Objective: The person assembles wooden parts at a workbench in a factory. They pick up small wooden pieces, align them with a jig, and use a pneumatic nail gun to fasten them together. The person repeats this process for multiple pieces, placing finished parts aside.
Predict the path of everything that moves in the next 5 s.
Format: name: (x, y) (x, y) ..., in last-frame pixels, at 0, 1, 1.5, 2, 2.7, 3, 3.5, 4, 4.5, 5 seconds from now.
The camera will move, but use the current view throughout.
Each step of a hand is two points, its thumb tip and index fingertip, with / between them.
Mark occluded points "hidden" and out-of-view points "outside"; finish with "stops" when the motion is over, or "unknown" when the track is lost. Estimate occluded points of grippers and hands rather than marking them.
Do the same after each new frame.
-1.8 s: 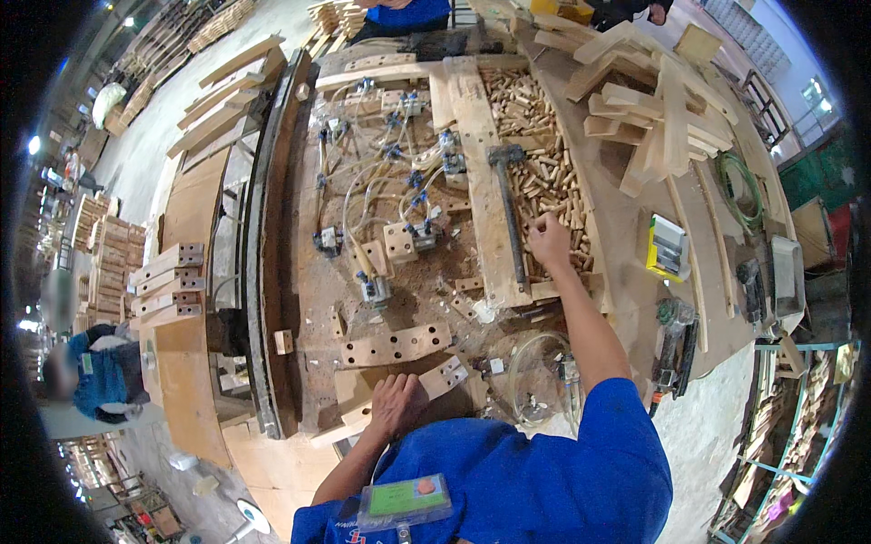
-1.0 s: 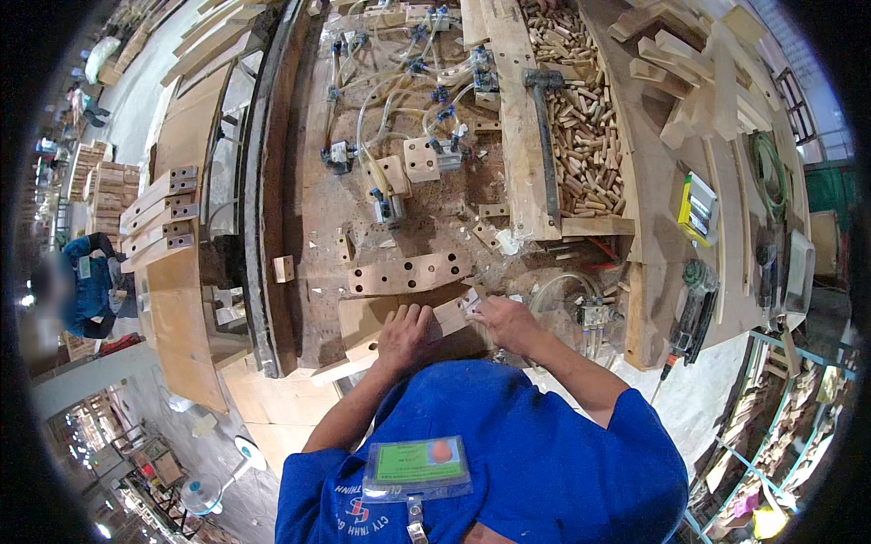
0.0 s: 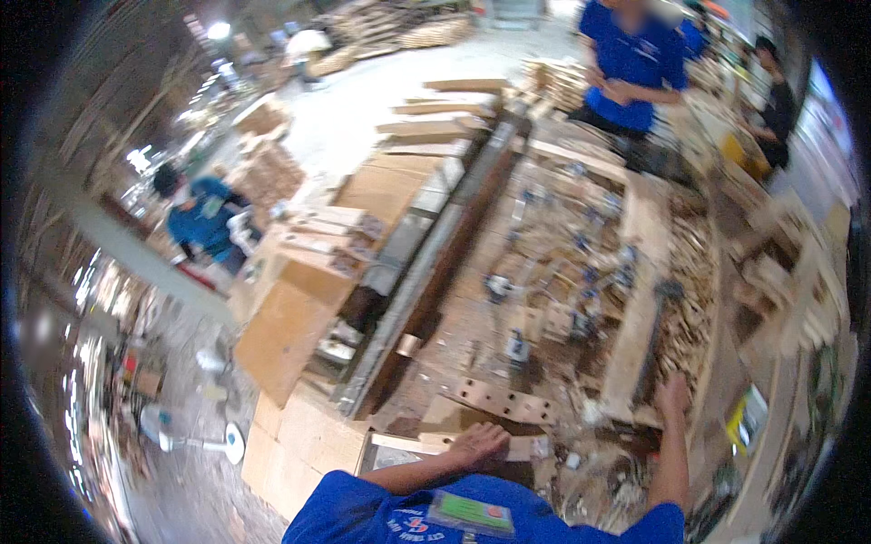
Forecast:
long mitred wooden piece: (456, 447) (468, 448) (449, 447) (474, 450) (423, 391) (416, 402) (460, 409) (513, 361) (507, 390) (508, 376)
short mitred wooden piece: (520, 449) (517, 448) (511, 450) (543, 428) (543, 425) (496, 421) (516, 446) (558, 395) (625, 335) (597, 340)
left hand: (500, 451)/(505, 436) (495, 459)/(501, 434) (501, 455)/(507, 435) (521, 443)/(515, 428) (456, 425)/(446, 356) (436, 432)/(415, 360) (449, 440)/(444, 366) (477, 399)/(500, 320) (482, 414)/(495, 375) (478, 384)/(494, 360)
right hand: (658, 381)/(670, 370) (546, 454)/(550, 452) (542, 451)/(547, 452) (539, 449)/(548, 435) (528, 415)/(568, 355) (512, 431)/(534, 368) (529, 451)/(558, 406) (548, 412)/(591, 354) (599, 370)/(604, 377) (551, 422)/(566, 417)

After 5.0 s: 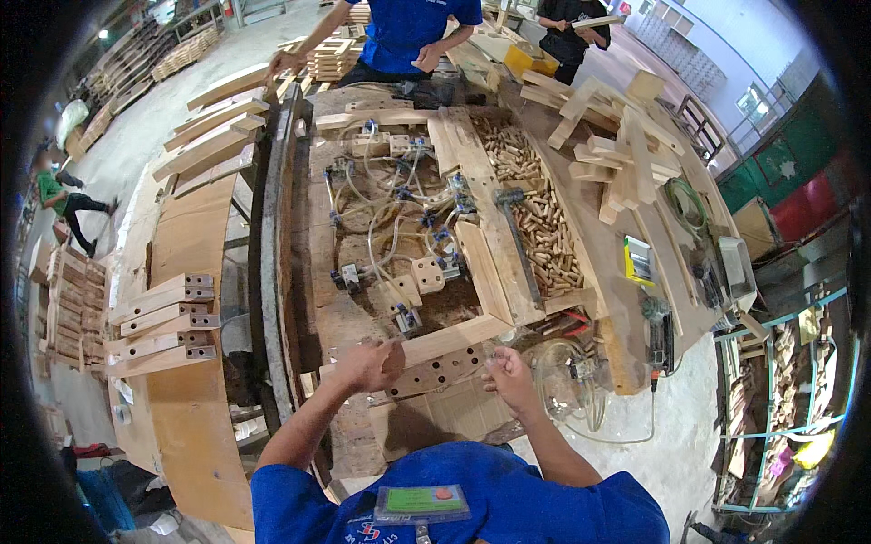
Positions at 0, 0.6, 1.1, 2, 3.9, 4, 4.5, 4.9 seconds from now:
left hand: (399, 374)/(395, 344) (367, 379)/(374, 353) (368, 375)/(371, 352) (335, 280)/(331, 273) (413, 393)/(405, 387) (413, 393)/(404, 387) (405, 390)/(397, 384) (406, 388)/(402, 386)
right hand: (487, 362)/(492, 350) (488, 289)/(514, 268) (479, 293)/(503, 264) (498, 311)/(517, 291) (602, 351)/(607, 354) stops

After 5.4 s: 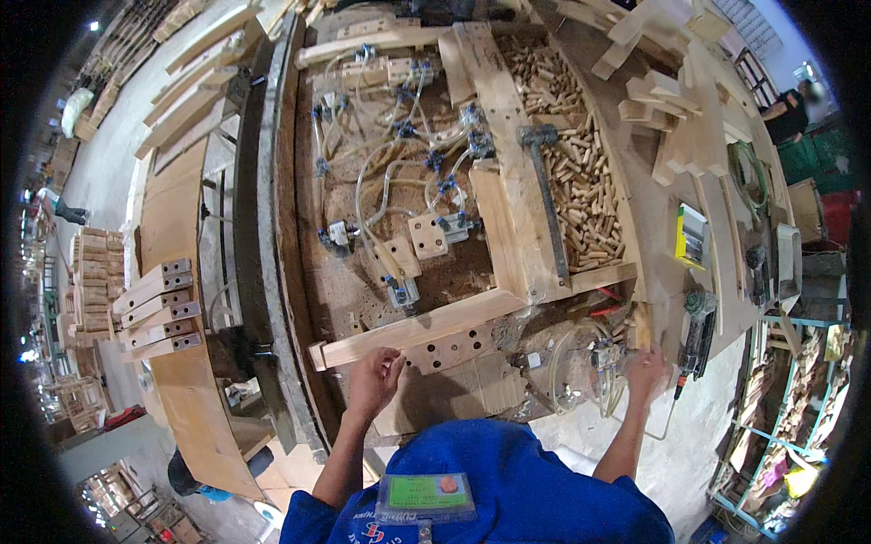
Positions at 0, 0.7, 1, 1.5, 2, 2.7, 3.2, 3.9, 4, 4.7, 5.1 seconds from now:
pneumatic nail gun: (697, 330) (703, 319) (716, 320) (599, 332) (550, 316) (546, 312) (549, 314) (547, 315) (547, 314) (699, 311) (693, 324)
left hand: (402, 360)/(397, 357) (438, 378)/(433, 368) (442, 376)/(438, 367) (521, 374)/(514, 362) (532, 356)/(522, 349) (532, 355)/(524, 346) (534, 358)/(525, 349) (533, 359)/(524, 350) (534, 360)/(526, 350) (340, 243)/(330, 232) (343, 258)/(334, 245)
right hand: (643, 348)/(657, 343) (695, 317)/(714, 314) (716, 307)/(722, 312) (631, 322)/(596, 324) (567, 298)/(546, 329) (553, 297)/(540, 336) (556, 302)/(535, 320) (553, 301)/(533, 323) (554, 303)/(534, 323) (692, 307)/(712, 301) (622, 359)/(640, 340)

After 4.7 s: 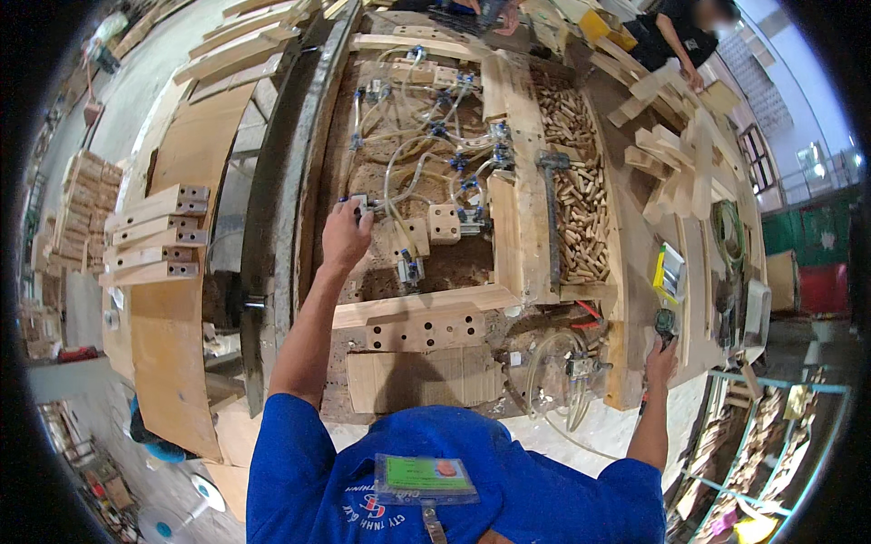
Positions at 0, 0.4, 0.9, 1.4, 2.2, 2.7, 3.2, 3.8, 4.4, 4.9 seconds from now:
long mitred wooden piece: (419, 303) (419, 303) (420, 304) (416, 302) (574, 243) (692, 165) (684, 158) (693, 159) stops
short mitred wooden piece: (505, 237) (505, 237) (505, 237) (505, 237) (617, 129) (730, 115) (716, 136) (719, 140) stops
long mitred wooden piece: (148, 273) (148, 273) (148, 273) (148, 273) (148, 273) (148, 273) (148, 273) (148, 273) (175, 291) (351, 381)
short mitred wooden piece: (154, 256) (154, 256) (154, 256) (154, 256) (154, 256) (154, 256) (154, 256) (154, 256) (195, 280) (397, 359)
left hand: (363, 210)/(356, 198) (361, 226)/(354, 212) (376, 299)/(367, 300) (385, 300)/(376, 295) (499, 289)/(494, 293) (509, 215)/(509, 193) (337, 292)/(333, 281) (169, 293)/(156, 275) (186, 303)/(173, 267) (387, 395)/(375, 360)
right hand: (659, 334)/(677, 332) (591, 373)/(608, 359) (593, 361)/(604, 361) (589, 360)/(601, 358) (477, 351)/(491, 317) (658, 175)/(654, 166) (645, 153)/(649, 142) (613, 260)/(602, 260) (600, 347)/(595, 342) (589, 279)/(593, 277)

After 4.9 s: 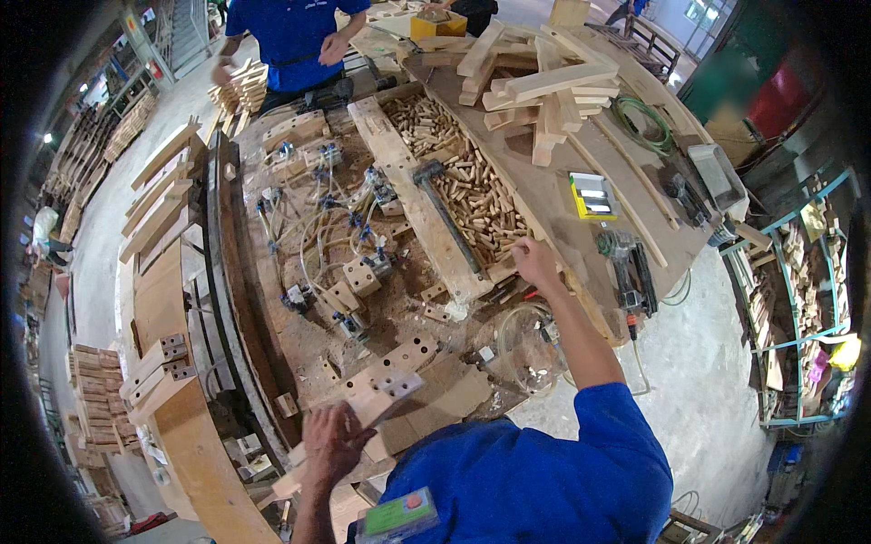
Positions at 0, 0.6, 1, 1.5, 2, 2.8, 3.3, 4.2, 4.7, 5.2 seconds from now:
long mitred wooden piece: (343, 435) (407, 423) (404, 426) (406, 427) (407, 419) (404, 420) (405, 421) (414, 379) (346, 364) (323, 381)
short mitred wooden piece: (367, 401) (422, 395) (423, 394) (426, 394) (424, 392) (422, 391) (424, 392) (442, 349) (410, 310) (394, 344)
small wooden dowel: hidden (498, 234) (450, 378) (446, 379) hidden hidden hidden hidden hidden hidden
small wooden dowel: hidden hidden hidden hidden (489, 247) (463, 363) (448, 373) hidden hidden hidden
left hand: (373, 434)/(347, 409) (420, 417)/(405, 405) (423, 416)/(406, 400) (427, 415)/(409, 402) (421, 418)/(404, 401) (423, 416)/(405, 399) (424, 417)/(406, 399) (427, 400)/(405, 377) (372, 398)/(330, 341) (351, 418)/(296, 357)
right hand: (513, 248)/(518, 244) (497, 245)/(499, 241) (458, 376)/(457, 371) (446, 381)/(452, 377) (486, 258)/(489, 257) (467, 360)/(469, 357) (454, 376)/(458, 371) (428, 375)/(429, 356) (412, 370)/(399, 294) (432, 392)/(403, 324)

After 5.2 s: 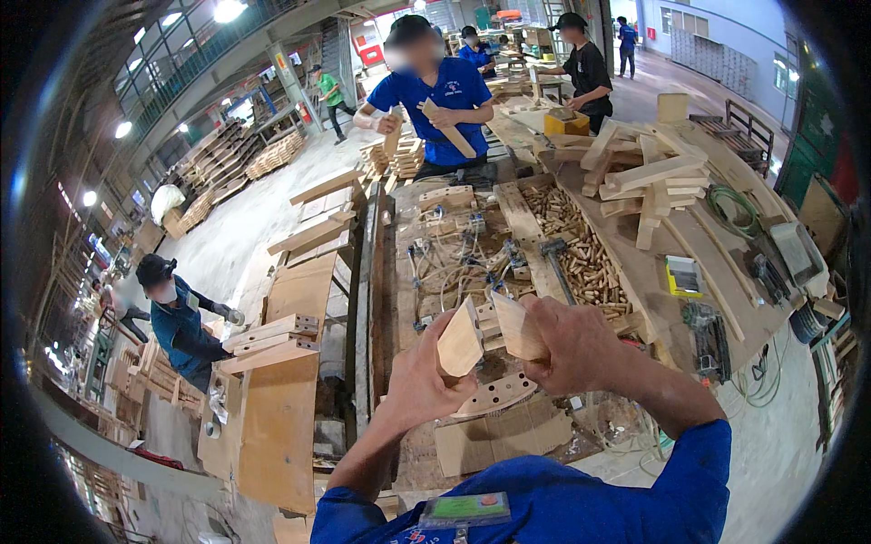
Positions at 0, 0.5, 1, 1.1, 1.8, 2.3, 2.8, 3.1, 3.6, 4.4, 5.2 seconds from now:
long mitred wooden piece: (459, 344) (480, 344) (472, 327) (475, 327) (482, 313) (471, 344) (469, 363) (456, 270) (506, 367) (497, 375) (480, 383)
short mitred wooden piece: (517, 328) (526, 332) (520, 310) (519, 312) (519, 299) (534, 336) (527, 361) (549, 299) (547, 284) (544, 303) (543, 310)
left hand: (470, 372)/(451, 313) (485, 372)/(468, 316) (487, 352)/(465, 298) (485, 353)/(465, 297) (493, 345)/(468, 287) (483, 370)/(475, 343) (484, 394)/(467, 360) (475, 293)/(451, 257) (481, 396)/(469, 370) (475, 391)/(471, 375) (441, 409)/(447, 392)
right hand: (535, 361)/(529, 301) (542, 366)/(544, 309) (535, 349)/(541, 295) (536, 348)/(540, 296) (531, 338)/(537, 282) (532, 366)/(533, 343) (524, 391)/(531, 359) (533, 304)/(539, 280) (560, 328)/(543, 332) (561, 331)/(568, 332) (541, 328)/(555, 300)

